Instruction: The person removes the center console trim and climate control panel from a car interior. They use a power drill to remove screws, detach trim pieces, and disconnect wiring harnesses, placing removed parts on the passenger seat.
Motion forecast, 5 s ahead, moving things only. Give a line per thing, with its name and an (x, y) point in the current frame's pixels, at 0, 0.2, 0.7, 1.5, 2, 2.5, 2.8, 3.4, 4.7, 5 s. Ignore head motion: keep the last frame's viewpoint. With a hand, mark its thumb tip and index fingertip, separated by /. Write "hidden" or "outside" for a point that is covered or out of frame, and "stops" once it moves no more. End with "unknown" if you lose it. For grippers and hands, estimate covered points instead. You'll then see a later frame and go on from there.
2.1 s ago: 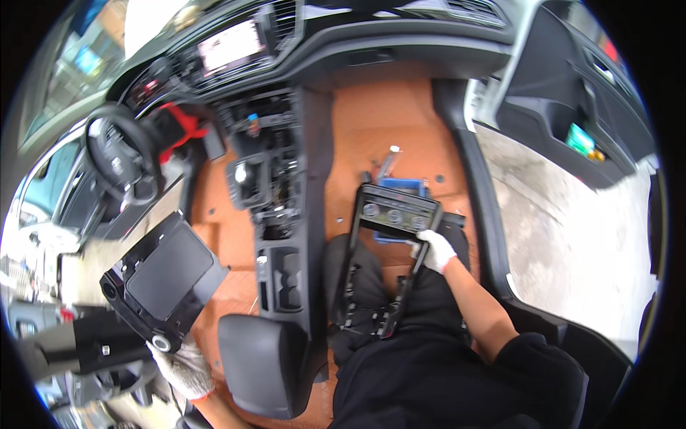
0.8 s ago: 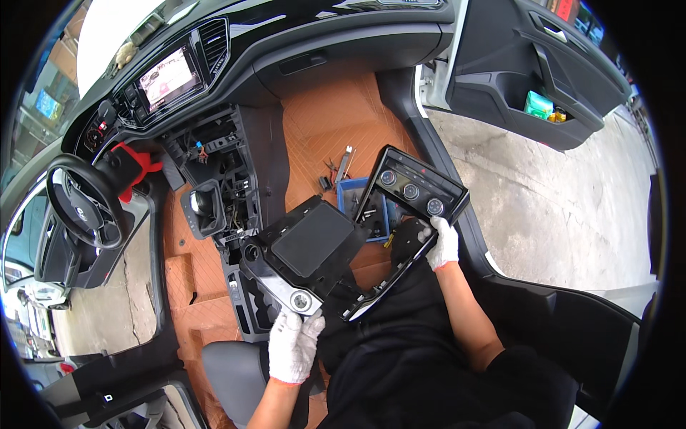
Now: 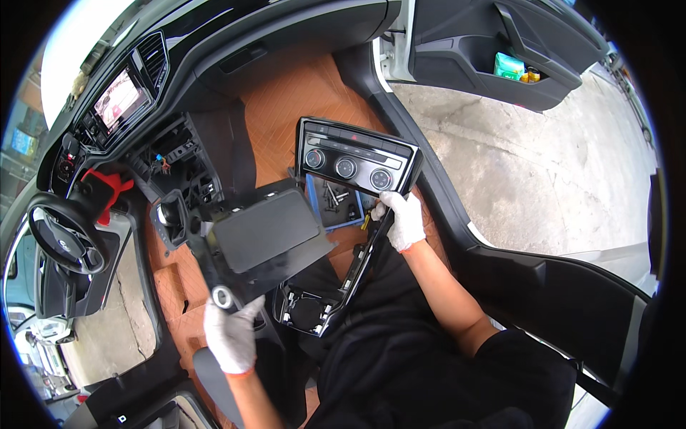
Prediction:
black console trim with climate control panel: (345, 193) (335, 200) (317, 212) (328, 219) (313, 225) (316, 225) (316, 220) (317, 222) (306, 196) (287, 195)
black console storage tray with power socket: (260, 240) (239, 258) (302, 286) (317, 290) (314, 296) (310, 303) (317, 289) (315, 293) (312, 278) (316, 269)
left hand: (214, 305)/(224, 282) (169, 278)/(179, 260) (263, 219)/(274, 219) (297, 238)/(290, 228) (300, 260)/(282, 235) (295, 280)/(268, 259) (287, 278)/(285, 261) (276, 287)/(282, 253) (277, 285)/(266, 262) (276, 276)/(268, 257)
right hand: (385, 194)/(383, 191) (378, 196)/(376, 194) (363, 213)/(359, 213) (371, 222)/(368, 219) (362, 230)/(358, 226) (364, 232)/(362, 231) (367, 227)/(363, 225) (370, 237)/(364, 225) (351, 211)/(359, 183) (338, 253)/(335, 248)

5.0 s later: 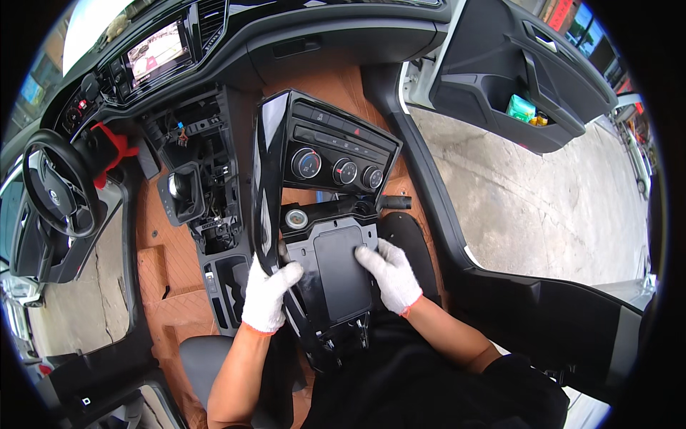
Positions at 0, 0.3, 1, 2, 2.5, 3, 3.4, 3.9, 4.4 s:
black console trim with climate control panel: (322, 188) (317, 192) (307, 194) (301, 171) (375, 177) (397, 218) stops
black console storage tray with power socket: (337, 266) (367, 256) (404, 175) (371, 161) stops
left hand: (297, 267)/(289, 247) (302, 266)/(287, 251) (295, 265)/(279, 247) (291, 236)/(274, 216) (285, 222)/(274, 209) (214, 167)/(203, 156) (206, 168)/(196, 169) (205, 165)/(205, 167) (212, 180)/(218, 178)
right hand: (359, 253)/(353, 249) (389, 233)/(369, 244) (421, 170)/(414, 177) (328, 216)/(329, 227) (382, 213)/(383, 218) (415, 252)/(417, 254) stops

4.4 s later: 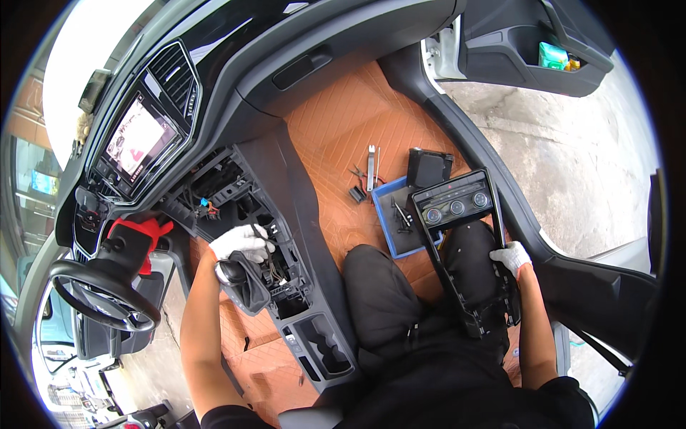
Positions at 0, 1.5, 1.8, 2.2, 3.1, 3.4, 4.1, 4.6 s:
black console trim with climate control panel: (461, 222) (453, 211) stops
black wiring harness with connectors: (264, 253) (270, 288) (270, 298) (276, 296) (284, 291) (299, 272) (235, 255) (225, 245)
left hand: (259, 243)/(264, 237) (287, 279)/(271, 275) (245, 265)/(222, 260) (238, 264)/(228, 255) (278, 273)/(288, 270) (311, 270)/(314, 268) (305, 280)/(298, 283) (306, 290)/(301, 293)
right hand: (490, 256)/(493, 257) (290, 264)/(293, 260) (287, 270)/(289, 267) (275, 274)/(275, 268) (289, 280)/(285, 277) (309, 252)/(306, 251) (256, 222)/(259, 226) (247, 244)/(258, 240)

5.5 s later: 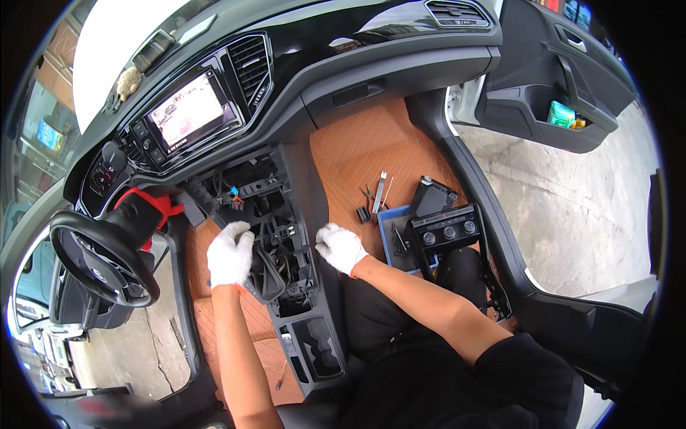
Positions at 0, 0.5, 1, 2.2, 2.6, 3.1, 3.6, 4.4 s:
black wiring harness with connectors: (287, 242) (277, 235) (284, 263) (261, 241) (244, 216) (237, 249) (243, 230) (248, 221)
left hand: (247, 234)/(244, 225) (270, 238)/(271, 229) (270, 237)/(269, 238) (248, 213)/(251, 225) (246, 225)/(233, 219) (221, 231)/(212, 226) (241, 218)/(242, 218) (257, 203)/(259, 198)
right hand: (320, 249)/(318, 238) (288, 221)/(284, 229) (309, 267)/(307, 275) (279, 244)/(278, 236) (256, 229)/(257, 232) (262, 268)/(263, 263) (290, 281)/(291, 278) (295, 281)/(296, 275)

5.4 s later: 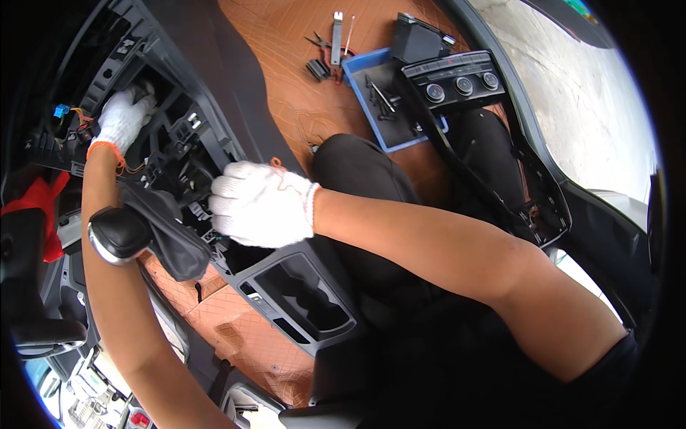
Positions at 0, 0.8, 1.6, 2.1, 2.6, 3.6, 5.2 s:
black console trim with climate control panel: (467, 99) (467, 99) (452, 107) (458, 101) (518, 145) (493, 159) (352, 20)
black console storage tray with power socket: (419, 41) (419, 41) (419, 41) (419, 41) (419, 41) outside (432, 356)
black wiring harness with connectors: (145, 105) (121, 164) stops
left hand: (146, 100)/(146, 98) (118, 156)/(118, 148) (131, 226)/(130, 208) (137, 220)/(128, 201) (110, 162)/(83, 156) outside (406, 389)/(412, 389)
right hand: (238, 233)/(237, 223) (240, 231)/(241, 218) (506, 155)/(511, 151) (507, 157)/(503, 151) (532, 217)/(527, 209) (513, 223)/(505, 213) (385, 54)/(383, 49)

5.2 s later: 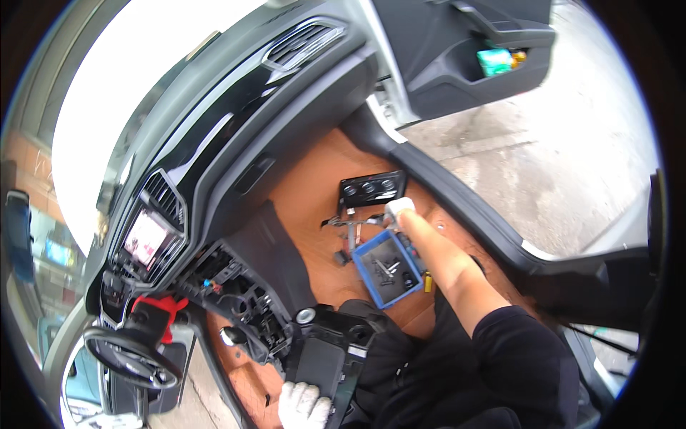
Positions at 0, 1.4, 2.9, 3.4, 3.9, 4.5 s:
black console trim with climate control panel: (370, 202) (387, 198) stops
black console storage tray with power socket: (326, 359) (367, 311) (396, 263) (441, 228) (465, 230) (457, 219)
left hand: (336, 397)/(329, 387) (339, 379)/(320, 359) (257, 376)/(250, 371) (340, 371)/(330, 360) (349, 373)/(333, 359) (327, 374)/(327, 366)
right hand: (396, 220)/(396, 216) (395, 315)/(389, 308) (392, 240)/(382, 245) (429, 201)/(424, 204) (447, 212)/(448, 213) (436, 208)/(435, 207)

